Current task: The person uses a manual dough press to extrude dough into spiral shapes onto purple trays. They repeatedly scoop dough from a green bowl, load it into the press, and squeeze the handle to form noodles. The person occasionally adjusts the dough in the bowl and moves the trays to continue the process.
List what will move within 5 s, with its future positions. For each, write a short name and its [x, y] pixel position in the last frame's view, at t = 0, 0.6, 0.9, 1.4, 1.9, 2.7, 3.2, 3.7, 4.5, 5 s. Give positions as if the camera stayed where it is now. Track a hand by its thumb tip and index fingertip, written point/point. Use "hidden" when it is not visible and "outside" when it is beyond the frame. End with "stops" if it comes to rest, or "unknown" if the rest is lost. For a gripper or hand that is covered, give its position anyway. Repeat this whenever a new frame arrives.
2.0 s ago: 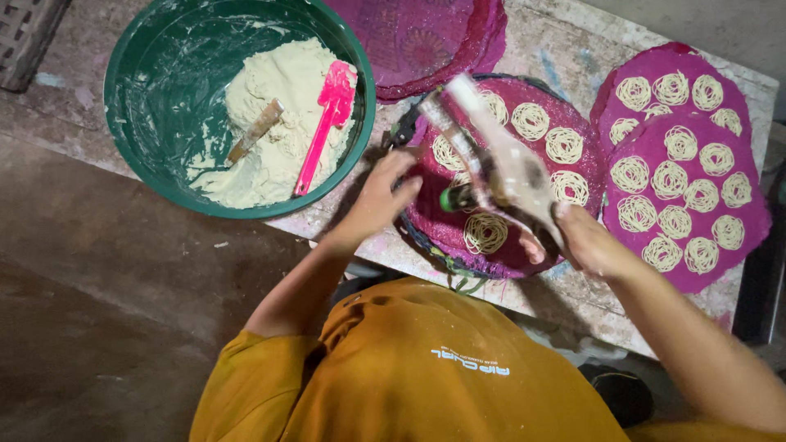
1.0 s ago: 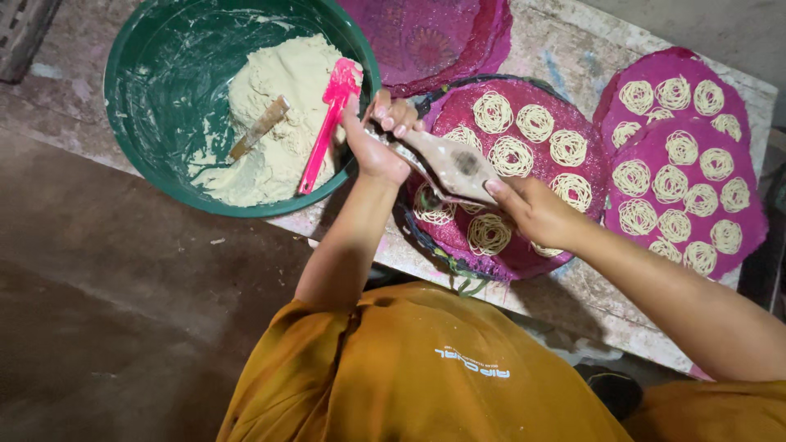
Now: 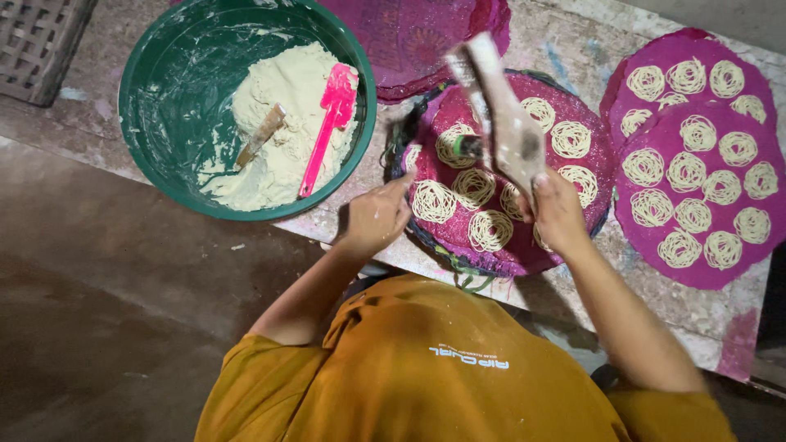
wooden dough press: [508, 138] [678, 233] [604, 305] [604, 294] stops
red mesh mat with noodle spirals: [506, 176] [506, 176] [506, 176] [506, 176] [493, 173] [631, 106] [691, 68] [626, 71] stops
light purple mesh mat: [405, 31] [405, 31] [405, 31] [405, 31] [405, 31] [405, 31] [405, 31] [405, 31] [405, 31] outside
left hand: [402, 209]/[410, 172] [410, 175]/[412, 149] [409, 146]/[405, 128] [421, 124]/[407, 114] [422, 119]/[414, 116] [550, 70]/[551, 62] [648, 19]/[634, 15] [534, 21]/outside [389, 213]/[374, 195] [294, 239]/[310, 223]
right hand: [539, 174]/[518, 182] [652, 279]/[647, 286] [595, 325]/[623, 345] [620, 227]/[627, 212] [599, 151]/[608, 145] outside outside outside [481, 133]/[485, 110] outside

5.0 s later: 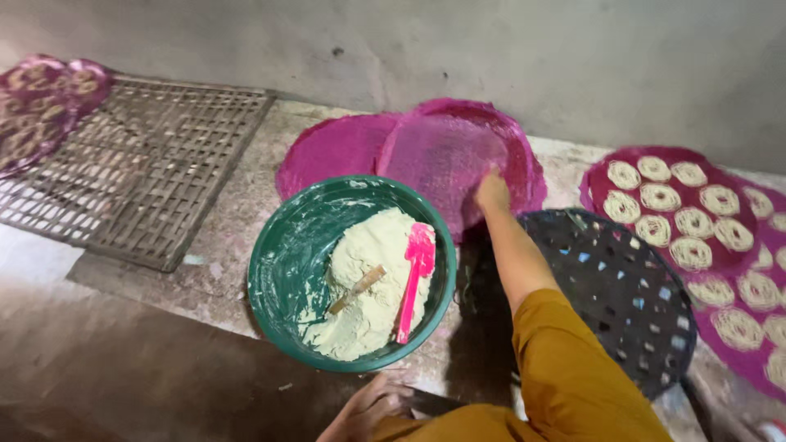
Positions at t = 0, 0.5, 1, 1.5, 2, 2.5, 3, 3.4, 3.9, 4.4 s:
wooden dough press: [718, 417] [718, 417] [718, 417] outside outside [336, 380] [284, 297] stops
light purple mesh mat: [442, 169] [562, 255] [588, 314] [602, 299] stops
pink spatula: [414, 276] [414, 276] [414, 276] [414, 276] [414, 276] [414, 276] [414, 276] [414, 276] [414, 276] [428, 179]
left hand: [395, 398]/[406, 378] [457, 345]/[461, 335] [517, 347]/[506, 326] [529, 361]/[494, 337] outside [290, 410]/[303, 391] [293, 315]/[291, 307] [300, 305]/[290, 294] stops
right hand: [474, 178]/[494, 150] [633, 299]/[671, 272] [682, 404]/[741, 379] outside outside/[652, 419] [485, 398]/[477, 373] [357, 215]/[354, 177] [327, 298]/[313, 256] [385, 294]/[378, 290] [416, 165]/[417, 164]

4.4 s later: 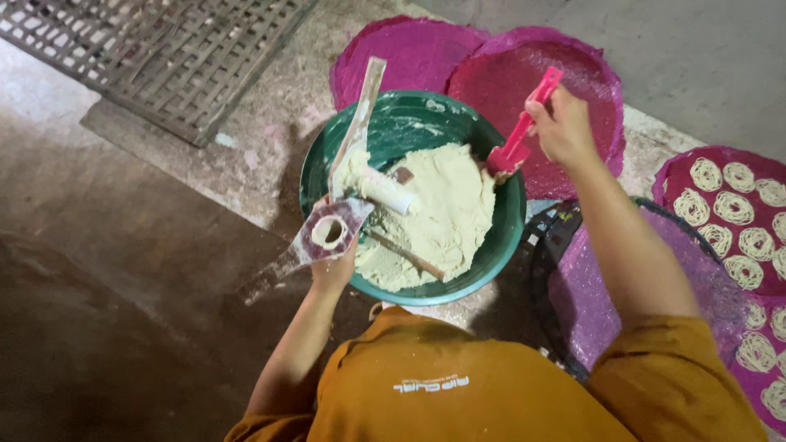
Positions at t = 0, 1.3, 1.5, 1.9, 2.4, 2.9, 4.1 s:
wooden dough press: [339, 211] [344, 204] [345, 201] [409, 227] [383, 209] [395, 183] [373, 220]
flat wooden stick: [405, 254] [423, 266] [435, 283] [451, 234] [420, 203] [443, 225] [412, 241]
left hand: [358, 229]/[350, 208] [360, 221]/[344, 203] [360, 222]/[341, 198] [424, 251]/[417, 209] [414, 230]/[398, 194] [413, 209]/[404, 175] [375, 234]/[369, 201]
right hand: [525, 103]/[526, 101] [440, 278]/[445, 273] [454, 286]/[453, 290] [477, 252]/[461, 236] [486, 251]/[466, 219] [465, 249]/[459, 222] [470, 267]/[454, 251]

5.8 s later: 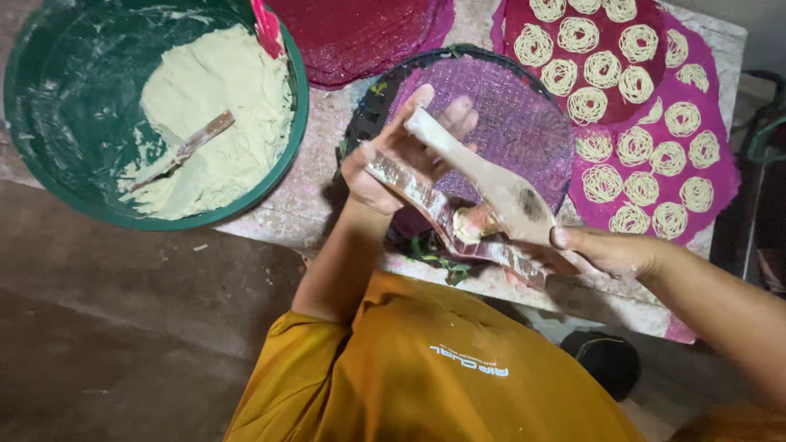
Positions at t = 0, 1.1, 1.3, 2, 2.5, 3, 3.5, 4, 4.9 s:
wooden dough press: [494, 211] [463, 191] [475, 181] [479, 156] [448, 167] [430, 138] [432, 127] [430, 114] [425, 92]
left hand: [363, 152]/[423, 91] [357, 125]/[368, 120] [369, 116]/[381, 114] [404, 204]/[405, 169] [317, 104]/[356, 79] [324, 81]/[342, 86] [328, 65]/[342, 71] [390, 118]/[405, 110] [326, 11]/[349, 32]
right hand: [558, 232]/[519, 244] [512, 207]/[507, 250] [523, 197]/[524, 237] [525, 179]/[504, 202] [498, 171]/[476, 211] [474, 147]/[489, 191] [474, 138]/[490, 173] [468, 131]/[468, 153] [462, 102]/[468, 138]

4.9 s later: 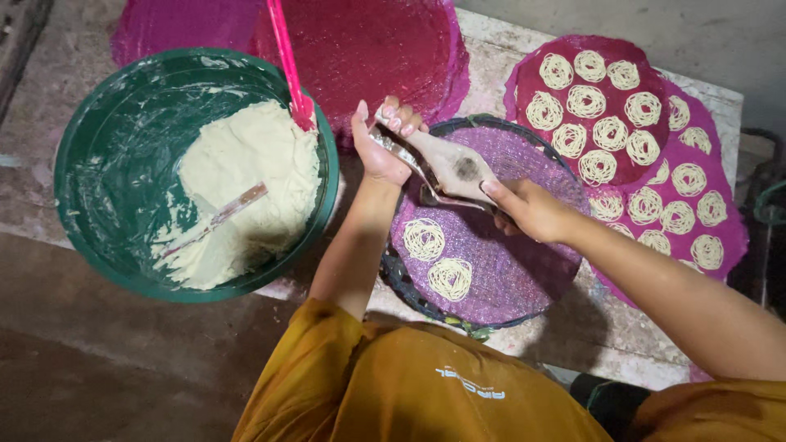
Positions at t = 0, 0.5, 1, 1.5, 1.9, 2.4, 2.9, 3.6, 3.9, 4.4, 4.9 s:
wooden dough press: [454, 172] [458, 166] [474, 146] [500, 134] [486, 125] [479, 112] [496, 108] [514, 119] [496, 339] outside [152, 234]
left hand: [363, 101]/[384, 120] [368, 100]/[386, 117] [421, 123]/[444, 133] [429, 134]/[431, 108] [399, 37]/[422, 67] [400, 33]/[418, 58] [420, 37]/[456, 47] [473, 149]/[474, 107] [480, 391]/[523, 375] outside [178, 285]/[188, 264]
right hand: [490, 183]/[493, 210] [492, 179]/[497, 206] [507, 165]/[513, 190] [532, 157]/[521, 180] [522, 136]/[528, 168] [514, 126]/[522, 150] [533, 122]/[535, 151] [540, 161]/[540, 161] [553, 349]/[585, 277] outside/[450, 412] [179, 175]/[102, 160]

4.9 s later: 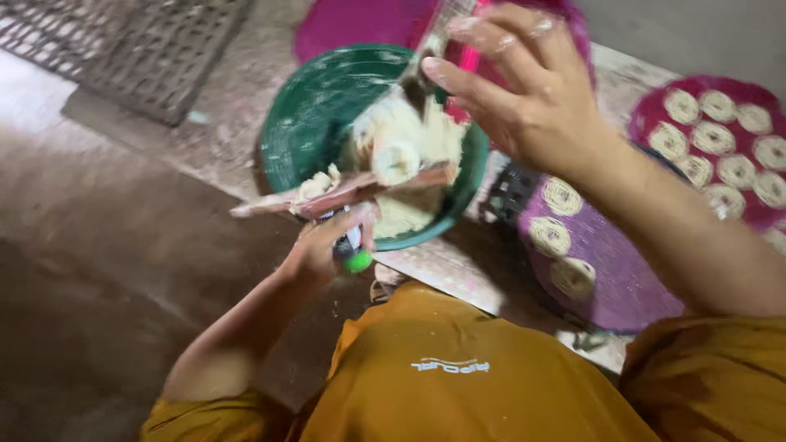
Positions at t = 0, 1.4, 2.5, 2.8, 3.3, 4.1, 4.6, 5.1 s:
wooden dough press: [362, 178] [286, 154] [284, 149] [276, 126] [307, 139] [323, 163] [280, 123] [496, 180]
flat wooden stick: hidden [347, 218] [310, 128] [336, 179] [360, 164] [324, 172] [324, 159] hidden
left hand: [373, 224]/[378, 210] [307, 164]/[286, 139] [307, 163]/[284, 125] [303, 147]/[271, 103] [306, 141]/[285, 98] [344, 184]/[343, 141] [296, 135]/[272, 103] [468, 219]/[477, 208]
right hand: [474, 111]/[452, 84] [371, 233]/[353, 218] [381, 164]/[363, 142] [380, 205]/[368, 184] [393, 169]/[395, 168] [348, 186]/[343, 177] [365, 188]/[352, 165] [568, 148]/[590, 73]

